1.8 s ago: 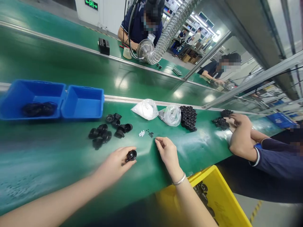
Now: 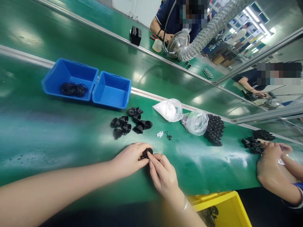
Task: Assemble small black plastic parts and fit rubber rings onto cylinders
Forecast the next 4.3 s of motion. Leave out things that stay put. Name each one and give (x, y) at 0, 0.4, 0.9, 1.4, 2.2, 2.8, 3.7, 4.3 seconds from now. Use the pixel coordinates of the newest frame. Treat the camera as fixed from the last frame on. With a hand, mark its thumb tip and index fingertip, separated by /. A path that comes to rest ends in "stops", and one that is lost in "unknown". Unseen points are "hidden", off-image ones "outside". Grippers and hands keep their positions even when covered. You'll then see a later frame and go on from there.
black plastic cylindrical housing: (148, 153) (147, 153) (148, 155) (185, 156) hidden hidden hidden hidden
black plastic cylindrical housing: (138, 129) (138, 129) (138, 129) (140, 135) (143, 145) (148, 146) (149, 144) (148, 147)
left hand: (148, 159)/(154, 150) (148, 159)/(154, 150) (151, 155)/(157, 152) (150, 153)/(153, 141) (148, 153)/(150, 145) (157, 144)/(154, 148) (155, 144)/(157, 145) (154, 156)/(156, 145)
right hand: (153, 165)/(149, 152) (152, 164)/(150, 151) (157, 163)/(158, 151) (184, 162)/(185, 155) (191, 148)/(188, 147) (165, 139)/(163, 140) (165, 141)/(162, 141) (163, 152)/(160, 153)

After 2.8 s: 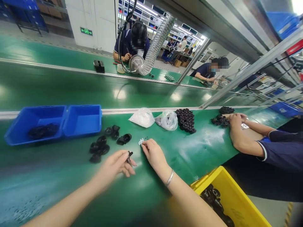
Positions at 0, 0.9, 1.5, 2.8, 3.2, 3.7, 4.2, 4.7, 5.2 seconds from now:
left hand: (130, 152)/(133, 156) (129, 152)/(133, 153) (133, 163)/(134, 153) (130, 163)/(133, 150) (133, 161)/(134, 152) (135, 164)/(136, 154) (135, 166)/(137, 156) (133, 167)/(137, 160) (132, 168)/(136, 159)
right hand: (144, 145)/(142, 146) (144, 146)/(141, 147) (140, 157)/(138, 159) (132, 161)/(130, 163) (156, 144)/(155, 145) (154, 144)/(153, 146) (153, 146)/(154, 149) (133, 161)/(131, 162) (135, 166)/(129, 161)

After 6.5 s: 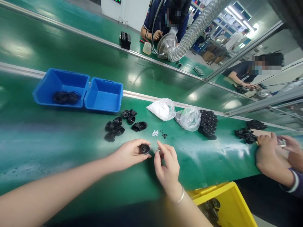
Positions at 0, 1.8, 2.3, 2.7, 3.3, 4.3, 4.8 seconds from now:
black plastic cylindrical housing: (136, 127) (136, 136) (142, 142) (147, 145) (140, 143) (140, 150) (143, 152)
tiny white plastic insert: hidden hidden hidden hidden (160, 136) (147, 153) (145, 152)
left hand: (148, 156)/(152, 145) (143, 143)/(142, 135) (151, 150)/(150, 141) (149, 145)/(152, 141) (145, 139)/(152, 138) (148, 157)/(151, 147) (143, 158)/(152, 147)
right hand: (157, 154)/(157, 142) (222, 156)/(230, 151) (166, 142)/(164, 143) (162, 137)/(160, 140) (163, 138)/(161, 141) (152, 155)/(150, 158) (149, 157)/(146, 156)

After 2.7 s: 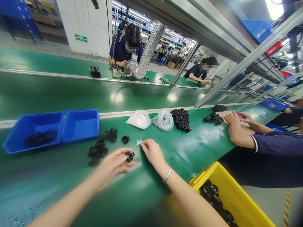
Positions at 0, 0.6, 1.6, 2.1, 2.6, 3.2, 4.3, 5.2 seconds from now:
black plastic cylindrical housing: (130, 156) (123, 156) (125, 163) (128, 164) stops
tiny white plastic insert: hidden (141, 144) (129, 163) (129, 163) hidden hidden hidden hidden
left hand: (128, 155)/(131, 150) (124, 151)/(131, 148) (132, 167)/(133, 156) (128, 169)/(134, 156) (128, 170)/(135, 156) (133, 168)/(135, 157) (132, 167)/(134, 157) (129, 167)/(133, 158)
right hand: (143, 144)/(142, 147) (144, 145)/(143, 148) (133, 162)/(133, 167) (133, 167)/(130, 167) (133, 171)/(128, 167) (149, 148)/(148, 149) (147, 145)/(147, 147) (132, 163)/(128, 163)

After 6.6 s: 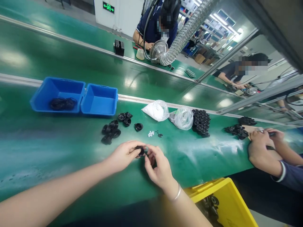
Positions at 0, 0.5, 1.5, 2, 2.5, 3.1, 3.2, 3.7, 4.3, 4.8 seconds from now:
black plastic cylindrical housing: (140, 151) (145, 156) hidden hidden hidden hidden hidden hidden hidden hidden
black plastic cylindrical housing: (138, 127) (138, 127) (137, 142) (136, 152) (133, 149) (132, 148) (134, 149) (136, 151) stops
tiny white plastic insert: hidden hidden hidden hidden hidden (155, 138) (150, 143) (136, 153) hidden hidden
left hand: (142, 151)/(147, 147) (148, 159)/(151, 151) (140, 133)/(148, 128) (141, 148)/(144, 147) (136, 144)/(142, 146) (142, 153)/(142, 146) (143, 156)/(142, 145) (137, 158)/(143, 146) (141, 158)/(143, 146) (141, 158)/(144, 146)
right hand: (148, 159)/(146, 146) (146, 166)/(146, 155) (198, 150)/(196, 144) (157, 137)/(156, 140) (155, 138)/(152, 139) (157, 139)/(155, 142) (154, 145)/(151, 148) (140, 159)/(134, 154) (153, 148)/(148, 145) (159, 132)/(157, 133)

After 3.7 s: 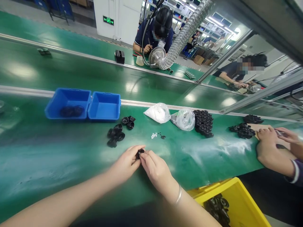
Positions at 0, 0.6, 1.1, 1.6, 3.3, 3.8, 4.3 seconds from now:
black plastic cylindrical housing: (140, 153) (140, 154) (140, 153) (140, 153) (143, 163) (212, 149) hidden
left hand: (141, 160)/(146, 148) (145, 159)/(147, 148) (145, 159)/(147, 148) (143, 159)/(146, 148) (142, 158)/(148, 150) (133, 146)/(136, 137) (132, 146)/(135, 140)
right hand: (144, 160)/(139, 156) (156, 149)/(151, 146) (161, 133)/(159, 135) (144, 152)/(142, 153) (142, 167)/(138, 154) (209, 154)/(211, 152) (196, 148)/(195, 144)

